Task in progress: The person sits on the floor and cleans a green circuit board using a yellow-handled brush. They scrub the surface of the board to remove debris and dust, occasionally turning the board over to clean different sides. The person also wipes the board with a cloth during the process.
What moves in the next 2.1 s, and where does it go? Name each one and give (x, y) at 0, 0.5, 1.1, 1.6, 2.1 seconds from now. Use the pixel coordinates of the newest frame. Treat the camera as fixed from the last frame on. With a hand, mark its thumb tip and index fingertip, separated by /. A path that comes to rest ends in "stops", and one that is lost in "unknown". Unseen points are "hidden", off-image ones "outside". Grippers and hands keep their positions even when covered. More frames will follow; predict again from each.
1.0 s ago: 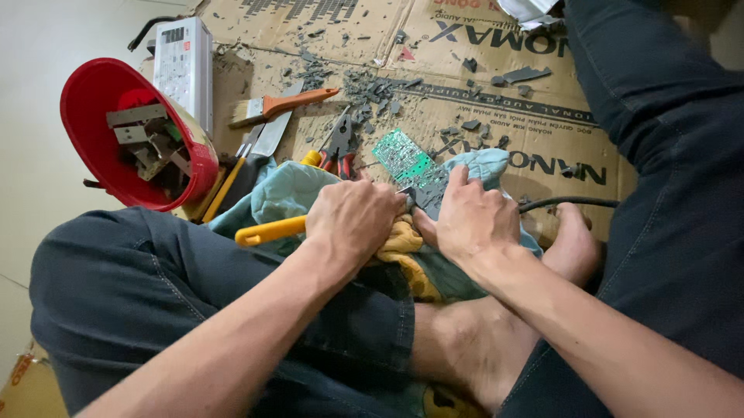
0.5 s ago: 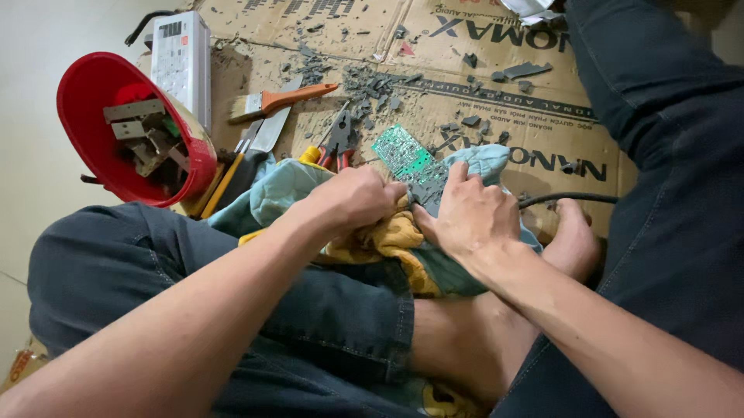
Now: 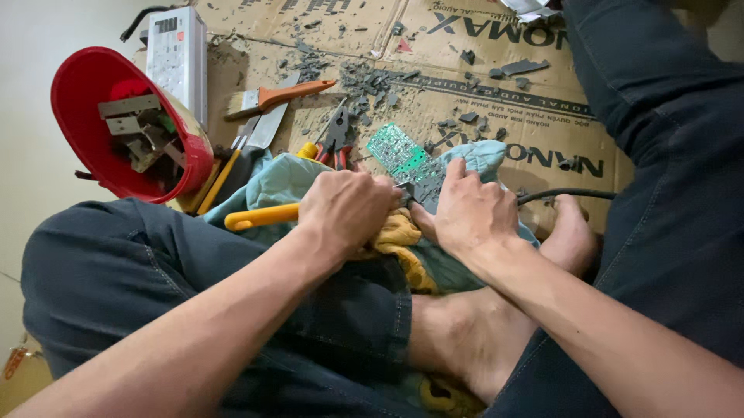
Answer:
yellow-handled tool: (285, 214) (282, 217) (270, 225) (260, 233) (279, 230)
left hand: (379, 191)/(369, 205) (396, 187)/(374, 205) (410, 185)/(390, 204) (406, 190)/(381, 199) (410, 190)/(389, 198)

